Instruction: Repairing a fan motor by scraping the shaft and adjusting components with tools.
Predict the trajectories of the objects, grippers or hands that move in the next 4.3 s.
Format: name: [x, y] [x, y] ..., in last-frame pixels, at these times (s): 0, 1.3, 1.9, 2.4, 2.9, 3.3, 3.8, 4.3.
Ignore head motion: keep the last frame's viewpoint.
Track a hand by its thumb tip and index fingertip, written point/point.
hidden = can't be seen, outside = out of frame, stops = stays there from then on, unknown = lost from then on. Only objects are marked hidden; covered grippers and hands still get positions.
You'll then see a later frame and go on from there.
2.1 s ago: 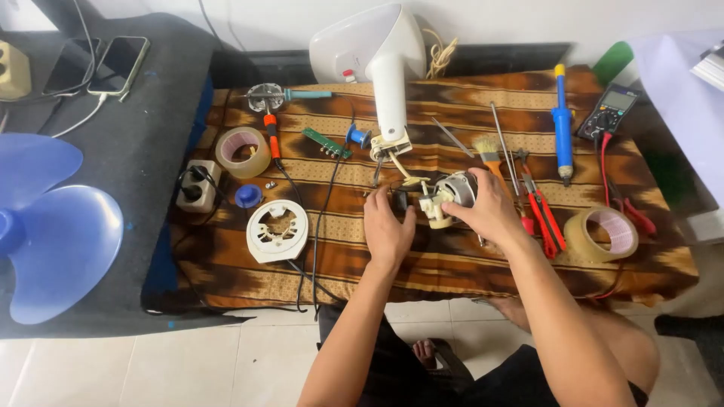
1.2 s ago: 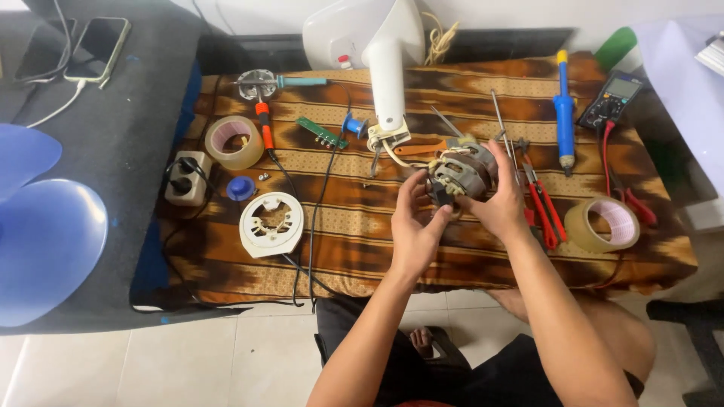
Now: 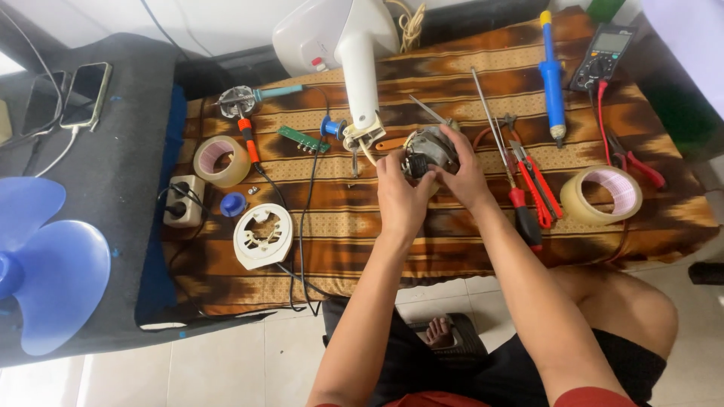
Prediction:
small black capacitor: [416, 165] [427, 179] [427, 179] [427, 179] [427, 179] [427, 179] [427, 179] hidden
small red-handled screwdriver: hidden hidden hidden hidden hidden [450, 214] [474, 213] [497, 213]
red utility knife: [536, 185] hidden [522, 157] [529, 171] [536, 186] stops
left hand: [432, 178]/[404, 152] [355, 197]/[342, 184] [347, 185]/[343, 187] [347, 188]/[347, 183] [377, 196]/[383, 189] [403, 192]/[410, 186] [413, 210]/[406, 189] [426, 183]/[420, 173]
right hand: [426, 163]/[439, 124] [485, 166]/[477, 151] [526, 169]/[528, 155] [491, 162]/[503, 153] [443, 220]/[436, 219] [440, 216]/[433, 210] [438, 217]/[432, 213] [465, 208]/[463, 204]

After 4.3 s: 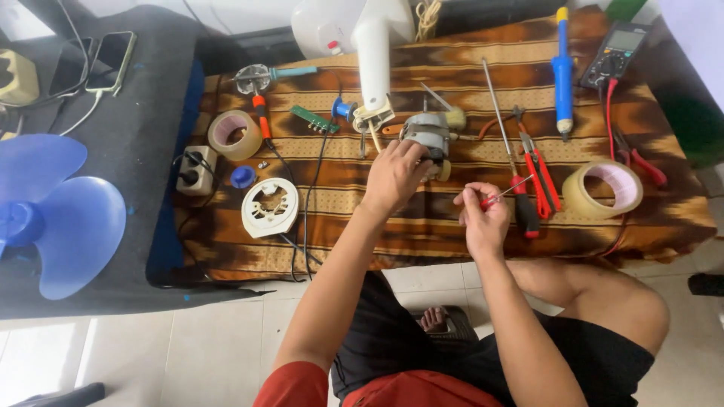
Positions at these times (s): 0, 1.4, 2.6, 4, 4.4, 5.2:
small black capacitor: hidden [432, 144] [447, 144] [446, 167] [442, 164] [434, 153]
small red-handled screwdriver: [498, 197] [469, 161] [473, 186] [456, 203] [458, 200] [458, 195]
left hand: [431, 165]/[425, 155] [419, 144]/[416, 142] [441, 149]/[431, 146] [446, 175]/[434, 157] [444, 175]/[426, 158] [439, 166]/[418, 148]
right hand: [467, 191]/[465, 187] [450, 150]/[455, 146] [473, 203]/[473, 191] [452, 212]/[456, 201] [455, 208]/[458, 197] [470, 188]/[449, 187]

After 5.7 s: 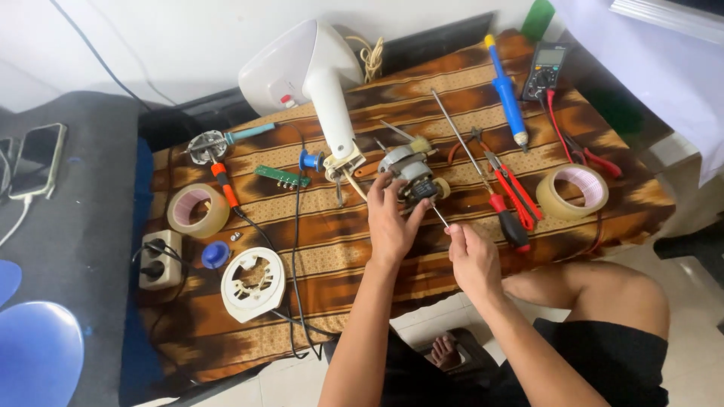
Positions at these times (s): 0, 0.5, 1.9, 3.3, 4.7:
small red-handled screwdriver: [443, 222] [448, 220] [459, 217] [518, 203] [333, 248]
left hand: [427, 198]/[404, 182] [434, 202]/[413, 191] [442, 201]/[422, 193] [428, 222]/[398, 202] [341, 295]/[339, 297]
right hand: [455, 227]/[446, 234] [459, 226]/[457, 230] [468, 225]/[471, 220] [525, 231]/[515, 223] [360, 261]/[354, 254]

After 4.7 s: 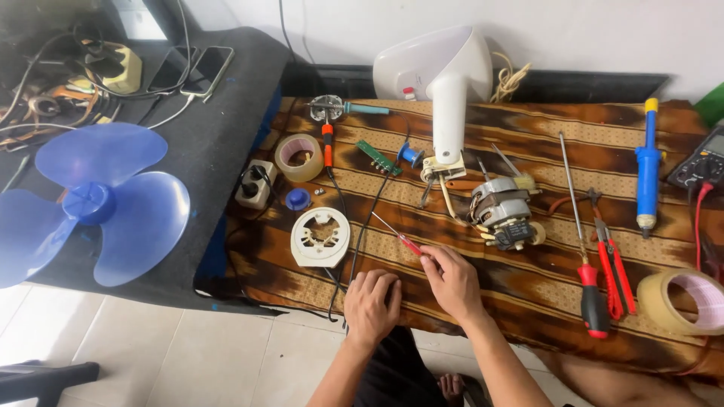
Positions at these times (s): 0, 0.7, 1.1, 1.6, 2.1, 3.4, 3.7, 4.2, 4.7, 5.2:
small red-handled screwdriver: [400, 236] [396, 238] [396, 234] [392, 224] stops
thin flat metal file: [506, 161] [506, 161] [506, 161] [506, 161] [506, 161] [540, 146] [546, 204] [466, 233] [467, 230] [468, 226]
left hand: [397, 279]/[395, 280] [402, 278]/[402, 280] [409, 284]/[390, 303] [421, 286]/[415, 258] [468, 246]/[482, 209] [464, 263]/[473, 253] [463, 208]/[453, 206] [455, 207]/[454, 216] [454, 207]/[456, 200] [454, 207]/[455, 202]
right hand: [424, 258]/[421, 249] [429, 252]/[425, 241] [435, 264]/[427, 256] [492, 282]/[486, 260] [494, 248]/[480, 199] [546, 155]/[547, 153] [546, 208]/[558, 192] [471, 247]/[471, 235] [470, 244]/[468, 232] [471, 241]/[470, 230]

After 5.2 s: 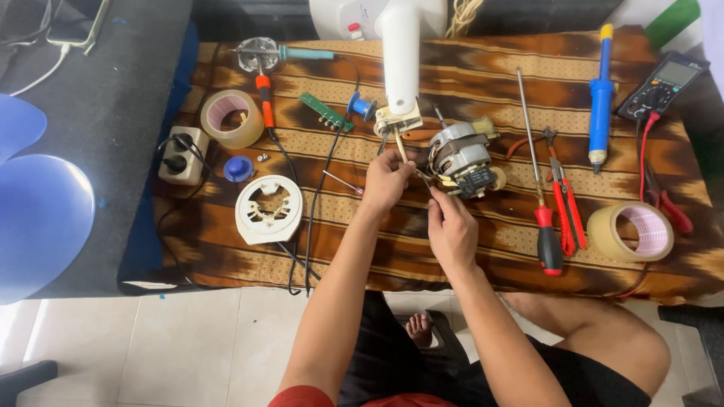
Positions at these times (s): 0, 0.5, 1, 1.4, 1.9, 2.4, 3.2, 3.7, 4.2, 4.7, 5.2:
thin flat metal file: [429, 184] [429, 184] [426, 185] [423, 187] [430, 195] [438, 190] [430, 182] [436, 183] [442, 213] [516, 222] [516, 222]
red utility knife: [567, 209] [567, 209] [567, 209] [567, 209] [567, 209] [567, 209] [567, 209] [567, 209] [567, 209] [563, 191] [586, 197]
left hand: [413, 164]/[414, 158] [413, 164]/[414, 160] [412, 164]/[413, 160] [411, 164]/[412, 159] [417, 161]/[416, 170] [427, 169]/[413, 180] [424, 164]/[423, 179] [427, 166]/[425, 181] [427, 167]/[421, 186] stops
right hand: [433, 200]/[431, 189] [435, 201]/[431, 190] [434, 201]/[430, 191] [431, 204]/[428, 196] [435, 209]/[433, 202] [444, 206]/[441, 202] [433, 197]/[432, 191] [440, 198]/[441, 191] [449, 229]/[445, 220] [566, 207]/[571, 190] [573, 197]/[596, 193]

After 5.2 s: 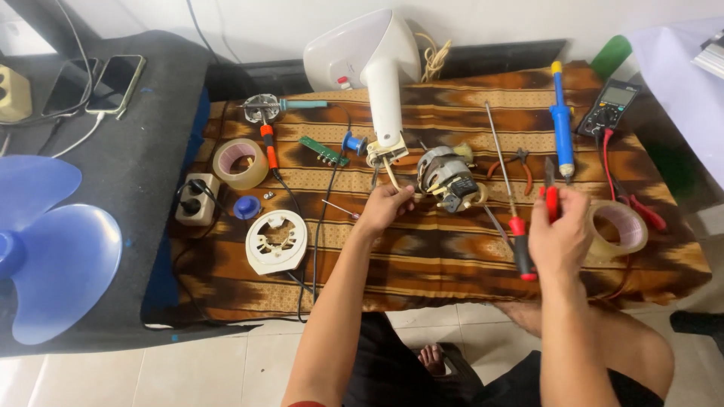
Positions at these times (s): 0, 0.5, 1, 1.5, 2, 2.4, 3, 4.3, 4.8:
red utility knife: [552, 201] [426, 213] [426, 219] [416, 229] [421, 232] [420, 230] [421, 229] [409, 225] [407, 224]
left hand: [413, 187]/[411, 206] [408, 178]/[414, 194] [410, 179]/[414, 196] [411, 181]/[415, 197] [412, 182]/[415, 200] [411, 185]/[413, 200] [414, 184]/[416, 201] [409, 180]/[414, 200] [413, 172]/[420, 195]
right hand: [541, 201]/[560, 196] [419, 218]/[424, 186] [417, 220]/[421, 190] [413, 218]/[420, 197] [418, 219]/[422, 198] [416, 219]/[419, 197] [419, 218]/[422, 196] [413, 218]/[418, 196] [412, 218]/[419, 196]

